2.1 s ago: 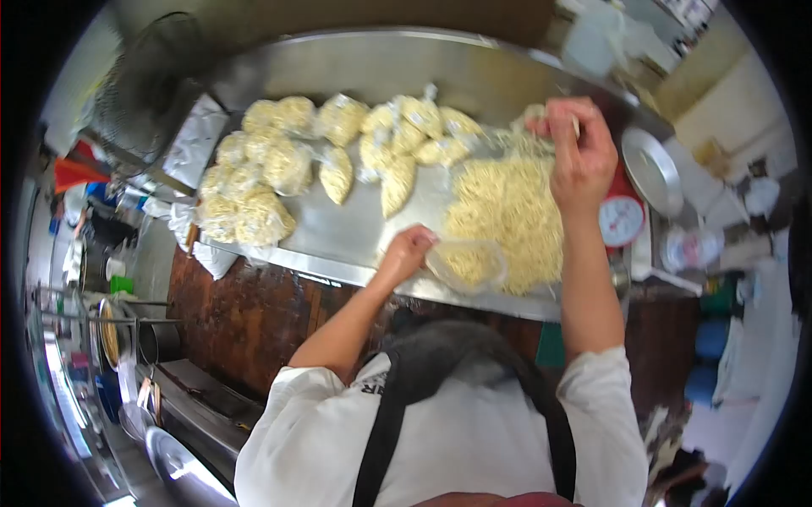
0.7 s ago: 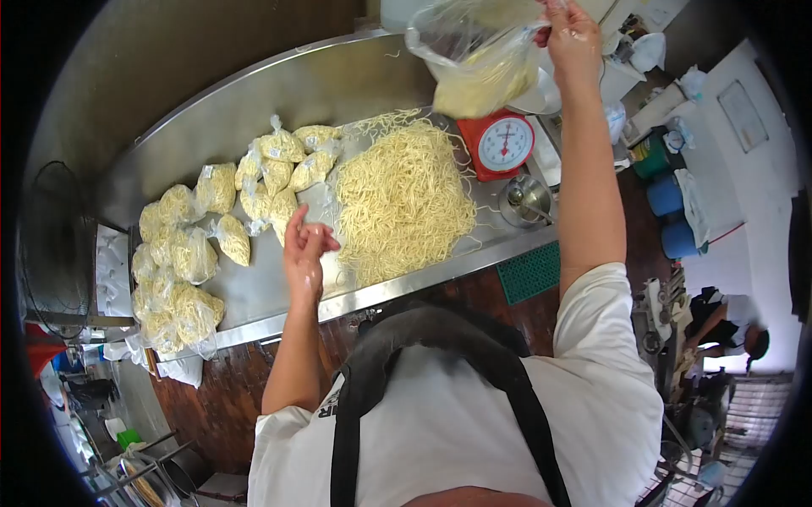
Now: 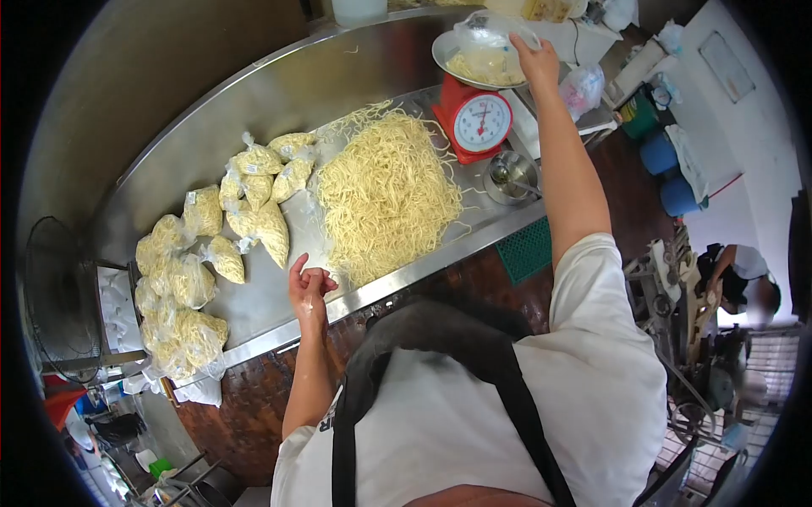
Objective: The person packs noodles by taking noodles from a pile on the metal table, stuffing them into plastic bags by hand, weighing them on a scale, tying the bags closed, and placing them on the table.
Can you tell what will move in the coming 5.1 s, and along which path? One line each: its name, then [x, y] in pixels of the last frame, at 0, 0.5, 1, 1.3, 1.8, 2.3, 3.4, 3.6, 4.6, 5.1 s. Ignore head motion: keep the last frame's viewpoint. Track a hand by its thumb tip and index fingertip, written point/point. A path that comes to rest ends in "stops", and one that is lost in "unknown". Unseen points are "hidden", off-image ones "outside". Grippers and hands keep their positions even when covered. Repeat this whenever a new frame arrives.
clear plastic bag of noodles: [487, 53] [482, 55] [382, 157] [352, 271] [337, 262] [316, 263] [307, 257] [312, 255] [329, 271] [325, 275]
left hand: [317, 269]/[307, 256] [329, 273]/[324, 263] [337, 232]/[317, 212] [345, 246]/[343, 235] [345, 264]/[316, 238] [304, 224]/[310, 220] [277, 241]/[276, 235] [297, 253]/[310, 254] [331, 287]/[331, 280] [323, 283]/[325, 270]
right hand: [512, 36]/[534, 41] [509, 39]/[511, 49] [408, 113]/[397, 117] [359, 231]/[350, 214] [327, 251]/[320, 242] [321, 276]/[307, 208] [309, 252]/[311, 242] [311, 257]/[314, 246] [327, 258]/[331, 256] [322, 269]/[314, 257]

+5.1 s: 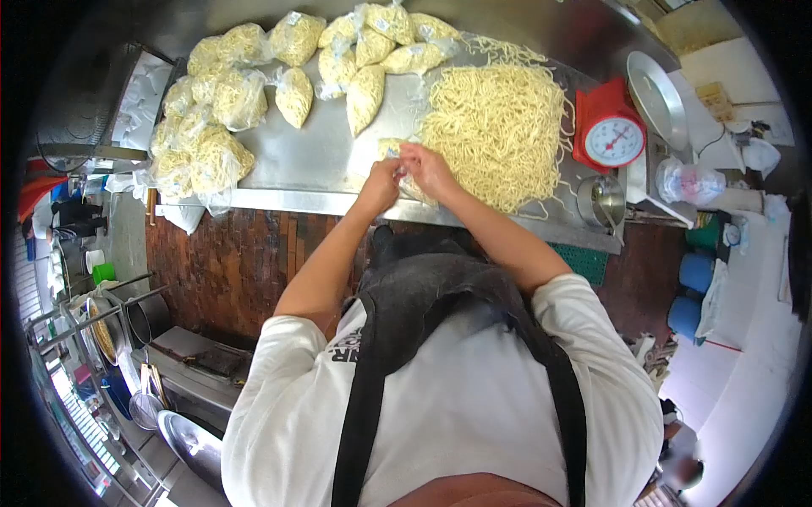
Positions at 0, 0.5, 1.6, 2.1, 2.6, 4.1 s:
clear plastic bag of noodles: [403, 171] [403, 167] [416, 159] [396, 162] [382, 51] hidden
clear plastic bag of noodles: hidden hidden hidden [715, 185] [751, 170] [406, 33]
left hand: [396, 178]/[406, 166] [394, 166]/[396, 153] [469, 143]/[468, 118] [430, 170]/[408, 152] [387, 34]/[376, 49] [367, 2]/[362, 6]
right hand: [404, 164]/[402, 147] [404, 172]/[403, 155] [711, 191]/[719, 192] [726, 200]/[724, 202] [771, 211]/[770, 195] outside

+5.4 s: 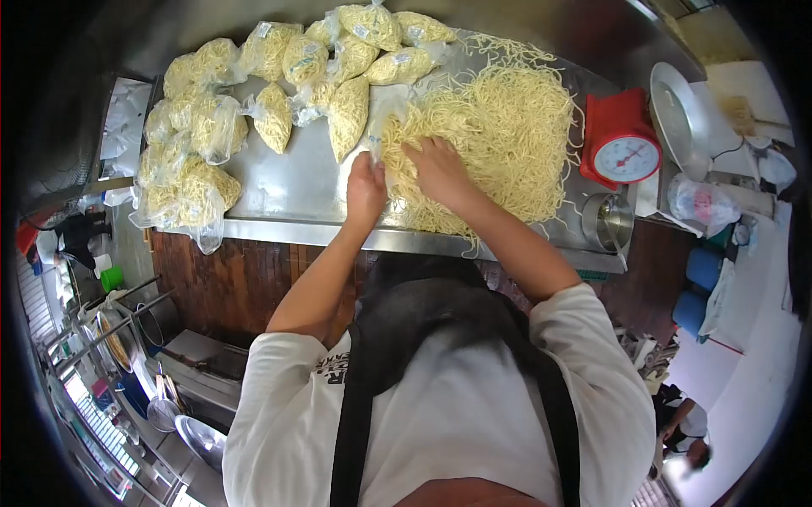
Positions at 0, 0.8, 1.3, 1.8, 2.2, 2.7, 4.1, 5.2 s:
clear plastic bag of noodles: [387, 133] [398, 169] [359, 193] [358, 148] [349, 158] [368, 165] [371, 204] [377, 166]
handful of yellow noodles: [412, 142] [423, 148] [420, 148] [386, 161] [369, 177] [393, 162] [383, 179] [383, 162]
left hand: [382, 163]/[377, 161] [395, 166]/[397, 148] [340, 177]/[348, 156] [358, 175]/[373, 149] [357, 184]/[341, 182] [364, 162]/[350, 138] [356, 194]/[358, 168] [332, 145]/[348, 148]
right hand: [417, 162]/[408, 143] [434, 169]/[432, 147] [489, 148]/[490, 139] [505, 129]/[501, 123] [390, 169]/[376, 156] [432, 174]/[418, 152] [517, 92]/[523, 90] [425, 154]/[416, 135]

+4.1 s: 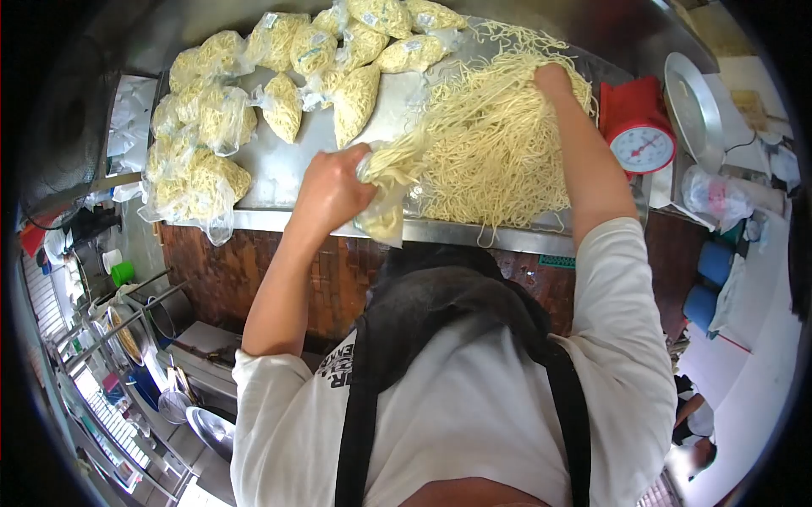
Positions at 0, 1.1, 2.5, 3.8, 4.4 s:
clear plastic bag of noodles: [384, 193] [390, 154] [381, 184] [738, 168] [736, 172]
handful of yellow noodles: [396, 167] [396, 150] hidden hidden hidden
left hand: [369, 183]/[371, 156] [343, 133]/[360, 136] [374, 193]/[374, 188] [736, 123]/[729, 116] [755, 147]/[742, 110]
right hand: [530, 79]/[536, 78] [439, 142]/[428, 122] [440, 130]/[436, 141] [737, 281]/[748, 270] [692, 288]/[698, 276]

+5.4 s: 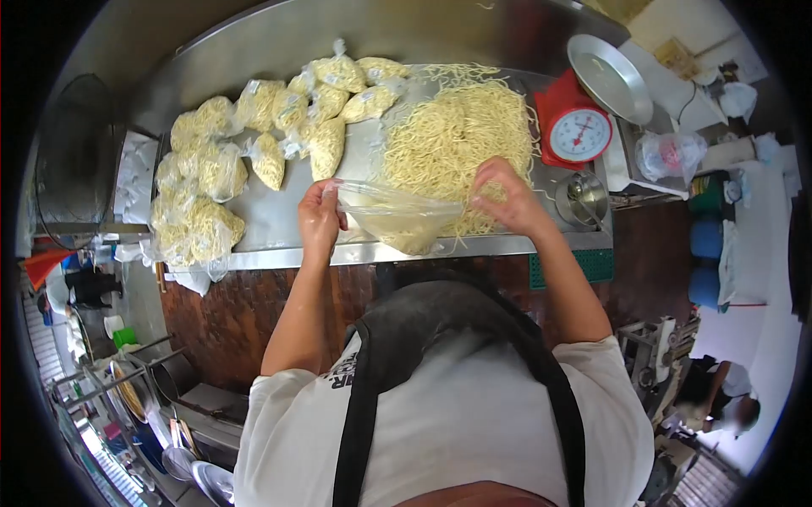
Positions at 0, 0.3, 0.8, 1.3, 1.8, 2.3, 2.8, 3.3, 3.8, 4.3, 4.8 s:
clear plastic bag of noodles: [403, 217] [409, 213] [387, 174] [397, 184] [391, 176] [413, 164] [405, 189] [401, 182] [397, 192] [390, 220] [393, 224]
left hand: [334, 184]/[341, 185] [371, 212]/[374, 200] [330, 168]/[341, 160] [359, 182]/[362, 165] [332, 178]/[342, 177] [358, 204]/[327, 168] [347, 184]/[339, 150] [342, 198]/[343, 203] [347, 217]/[349, 216] [356, 224]/[365, 215] [360, 224]/[358, 209]
right hand: [475, 212]/[471, 184] [375, 231]/[378, 198] [346, 212]/[349, 142] [361, 195]/[368, 184] [353, 215]/[352, 166] [375, 145]/[374, 148] [363, 145]/[367, 160] [326, 186]/[327, 173] [365, 211]/[366, 204] [370, 217]/[367, 209] [374, 229]/[367, 209]

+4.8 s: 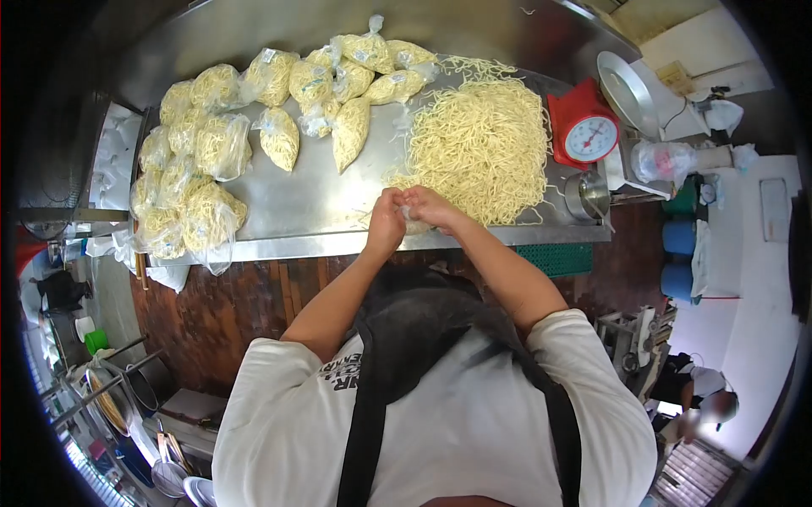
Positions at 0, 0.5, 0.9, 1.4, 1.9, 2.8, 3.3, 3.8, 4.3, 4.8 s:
clear plastic bag of noodles: [409, 213] [405, 217] [382, 206] [353, 81] [347, 94] stops
clear plastic bag: hidden hidden hidden hidden [709, 154] [416, 198] [384, 222] [527, 24] [402, 120] [394, 162]
handful of yellow noodles: hidden hidden hidden hidden hidden hidden [496, 88] [492, 102] [402, 129] [406, 160]
left hand: [397, 210]/[399, 193] [406, 209]/[406, 202] [413, 206]/[416, 195] [442, 78]/[422, 51] [534, 194]/[523, 173] [372, 178]/[370, 177] [327, 187]/[338, 178] [464, 46]/[460, 33] [401, 171]/[394, 170] [415, 178]/[403, 166]
right hand: [410, 215]/[401, 194] [420, 220]/[415, 205] [418, 207]/[415, 196] [675, 171]/[684, 168] [723, 163]/[720, 158] [470, 119]/[473, 88] [508, 71]/[509, 58] [495, 99]/[480, 56] [404, 161]/[398, 147] [416, 176]/[407, 151]

